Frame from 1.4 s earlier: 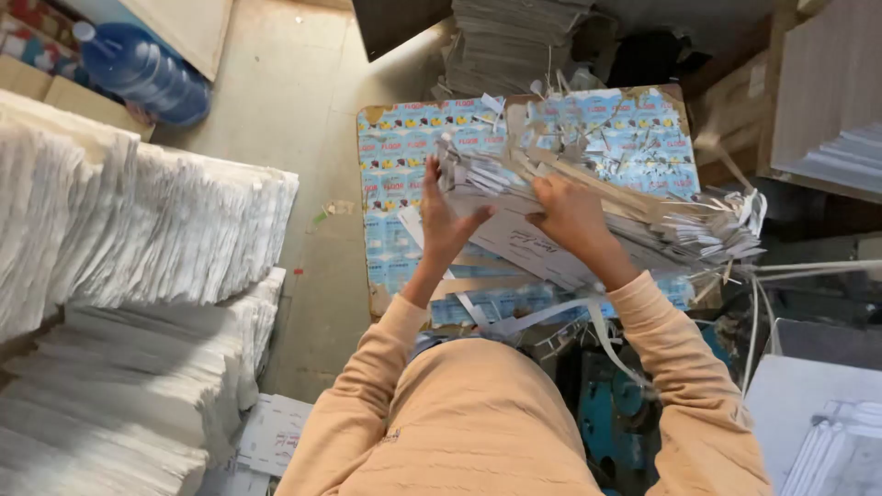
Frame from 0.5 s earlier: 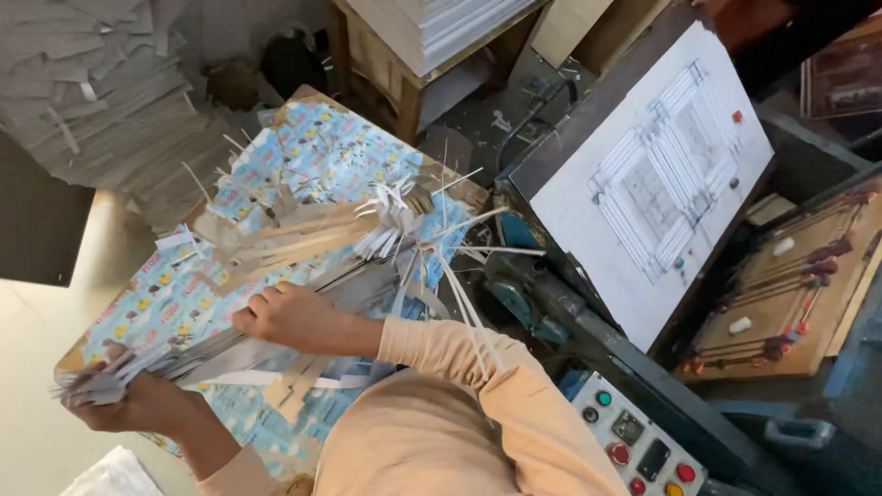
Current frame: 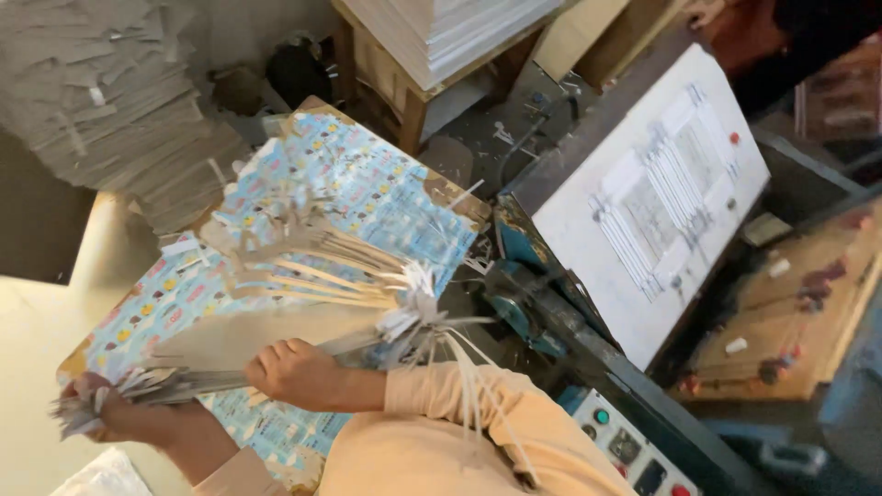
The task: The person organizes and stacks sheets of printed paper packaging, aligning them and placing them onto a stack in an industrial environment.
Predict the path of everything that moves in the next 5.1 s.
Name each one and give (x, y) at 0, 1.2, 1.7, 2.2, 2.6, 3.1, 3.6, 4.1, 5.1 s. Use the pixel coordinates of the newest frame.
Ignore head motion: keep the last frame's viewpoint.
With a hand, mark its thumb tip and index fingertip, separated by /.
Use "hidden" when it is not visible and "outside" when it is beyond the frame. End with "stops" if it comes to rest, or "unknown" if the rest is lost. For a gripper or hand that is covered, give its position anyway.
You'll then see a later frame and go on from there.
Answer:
stack of printed die-cut sheets: (269, 355) (285, 373) (307, 372) (242, 378) (264, 361) (249, 378) (279, 320) (309, 387) (300, 398)
clump of short paper offcuts: (85, 408) outside outside outside outside outside outside hidden hidden
bunch of long paper trim strips: (407, 303) (336, 266) (308, 239) (219, 239) (205, 210) (198, 240) (273, 189) (317, 240) (362, 254)
left hand: (106, 378)/(92, 386) outside/(243, 480) (273, 477)/(295, 476) outside (255, 493)/(271, 479) outside outside (328, 416)/(253, 382) (305, 459)/(287, 447)
right hand: (271, 372)/(270, 365) (338, 373)/(297, 367) (380, 357)/(354, 373) (278, 347)/(245, 343) (292, 402)/(279, 343) (211, 408)/(223, 375) (209, 293)/(239, 286) (274, 419)/(279, 402) (407, 267)/(412, 266)

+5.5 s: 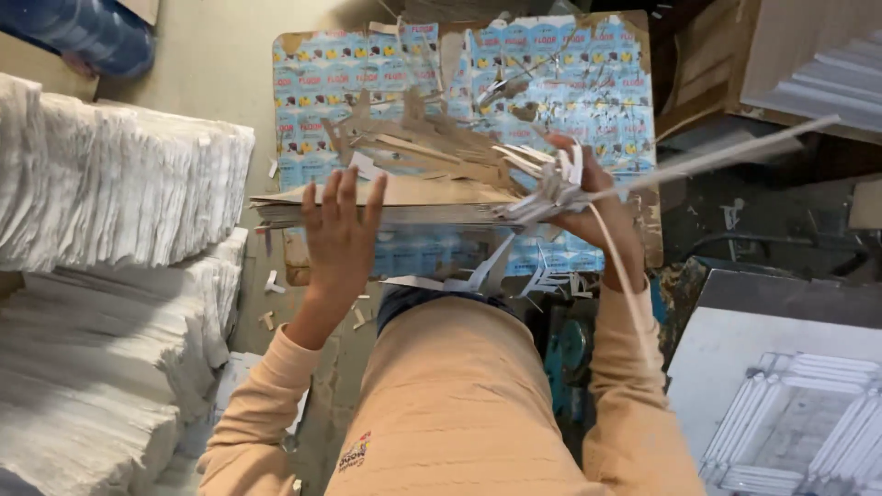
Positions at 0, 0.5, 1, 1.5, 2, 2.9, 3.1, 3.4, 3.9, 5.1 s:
stack of printed die-cut sheets: (393, 204) (386, 163) (396, 127) (381, 143) (405, 138) (374, 204) (384, 206) (384, 207) (371, 210) (374, 213)
bunch of long paper trim strips: (551, 179) (502, 168) (546, 146) (511, 168) (588, 52) (610, 189) (610, 282) (613, 294) (597, 255) (597, 255)
left hand: (370, 222)/(379, 181) (422, 195)/(392, 174) (430, 185)/(399, 169) (403, 200)/(385, 183) (450, 154)/(395, 133) (417, 214)/(383, 203) (416, 221)/(383, 203) (409, 233)/(373, 216) (403, 238)/(371, 219) (398, 248)/(370, 229)
right hand: (528, 213)/(542, 151) (488, 255)/(476, 234) (546, 134)/(531, 174) (527, 184)/(503, 196) (593, 60)/(583, 69) (685, 162)/(687, 171) (659, 329)/(651, 337) (512, 355)/(497, 380) (469, 253)/(484, 241) (537, 278)/(566, 265)

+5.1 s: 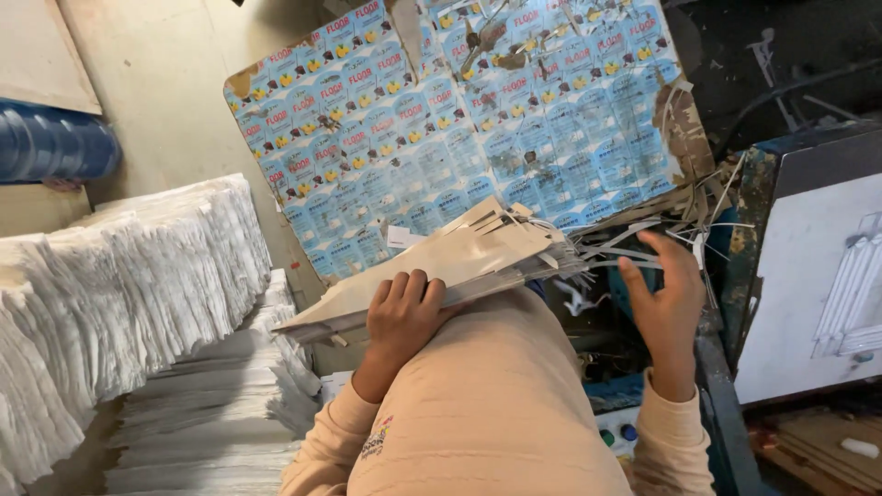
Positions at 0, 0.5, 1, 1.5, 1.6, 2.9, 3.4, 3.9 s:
stack of printed die-cut sheets: (425, 273) (414, 277) (416, 274) (424, 265) (425, 268) (404, 277) (471, 238) (470, 203)
left hand: (464, 296)/(430, 292) (460, 292)/(430, 291) (460, 293)/(432, 293) (456, 300)/(422, 296) (458, 295)/(420, 296) (424, 311)/(411, 297) (397, 284)/(372, 260) (398, 249)/(388, 243)
right hand: (615, 264)/(640, 238) (514, 254)/(518, 251) (515, 250)/(519, 248) (805, 315)/(814, 325) (661, 284)/(707, 269) (498, 245)/(495, 222) (454, 293)/(446, 289) (497, 252)/(564, 198)

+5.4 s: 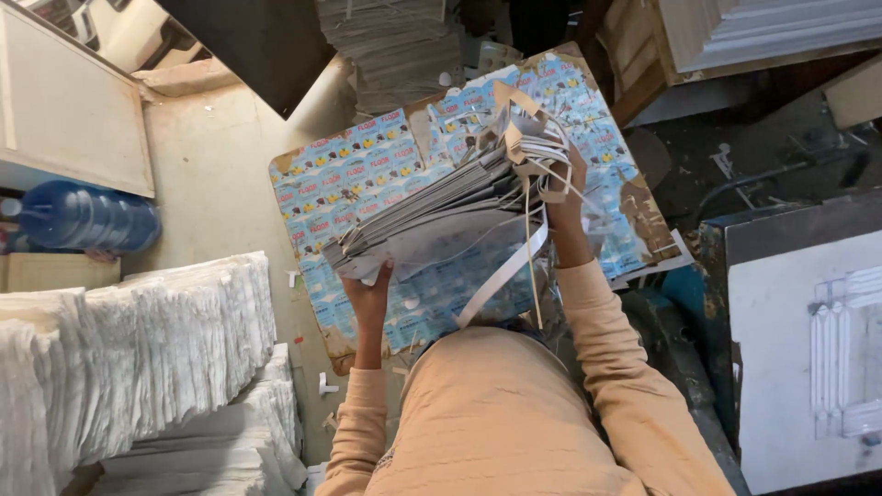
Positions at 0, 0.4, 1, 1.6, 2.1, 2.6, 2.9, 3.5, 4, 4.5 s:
stack of printed die-cut sheets: (441, 214) (438, 212) (456, 222) (437, 231) (425, 241) (430, 233) (434, 221) (519, 252) (521, 239) (456, 257)
left hand: (390, 263)/(369, 252) (431, 294)/(377, 312) (481, 226)/(443, 217) (454, 238)/(411, 226) (442, 244)/(407, 233) (348, 258)/(302, 256) (394, 222)/(342, 215) (526, 272)/(485, 264) (474, 271)/(450, 257) (443, 282)/(415, 264)
right hand: (558, 151)/(544, 133) (557, 144)/(545, 126) (593, 174)/(586, 160) (619, 404)/(624, 409) (513, 288)/(517, 223) (562, 276)/(571, 249) (543, 271)/(565, 254) (582, 244)/(605, 212) (578, 228)/(589, 218) (475, 283)/(507, 191)

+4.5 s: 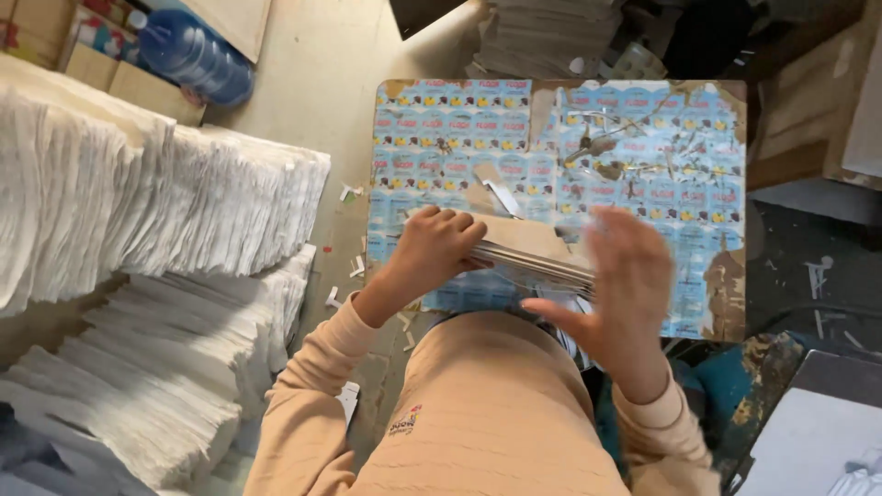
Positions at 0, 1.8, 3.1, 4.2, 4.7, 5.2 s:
stack of printed die-cut sheets: (510, 251) (498, 248) (498, 245) (482, 246) stops
left hand: (486, 267)/(468, 239) (429, 243)/(410, 223) (447, 257)/(432, 229) (466, 271)/(455, 248) (499, 270)/(482, 251) (484, 269)/(458, 247)
right hand: (525, 286)/(603, 215) (751, 278)/(770, 287) (548, 211)/(550, 219) (547, 314)/(585, 270) (585, 263)/(590, 262) (626, 470)/(611, 464)

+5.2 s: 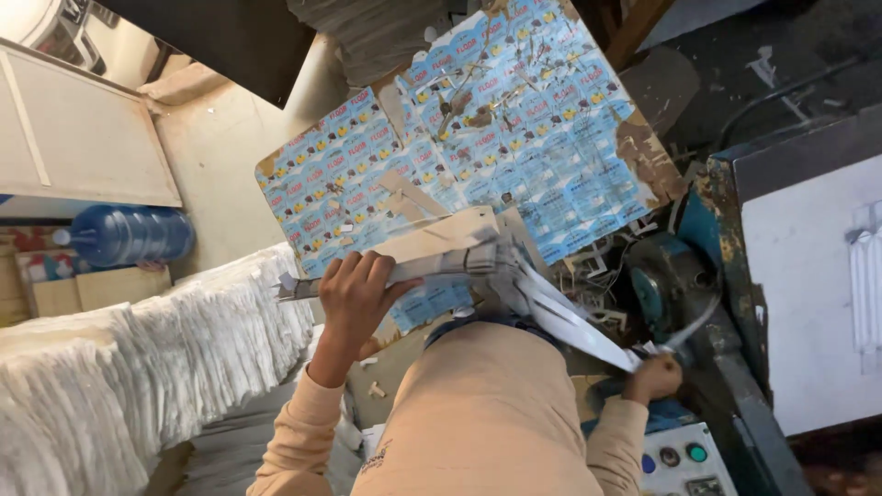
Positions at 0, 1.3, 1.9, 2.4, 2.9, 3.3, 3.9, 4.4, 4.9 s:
stack of printed die-cut sheets: (407, 259) (435, 265) (375, 256) (367, 275) (369, 271) (396, 253) (401, 251) (380, 253) (377, 224)
left hand: (416, 277)/(381, 274) (423, 292)/(399, 273) (314, 286)/(285, 272) (386, 275)/(372, 261) (389, 269)/(364, 260) (391, 267)/(366, 255) (387, 281)/(364, 270) (362, 260)/(336, 241) (386, 228)/(355, 211)
right hand: (685, 354)/(671, 356) (482, 298)/(516, 227) (382, 250)/(383, 244) (392, 289)/(385, 264) (433, 243)/(436, 204) (565, 152)/(560, 168) (590, 367)/(597, 357) (467, 231)/(481, 182) (485, 199)/(495, 137)

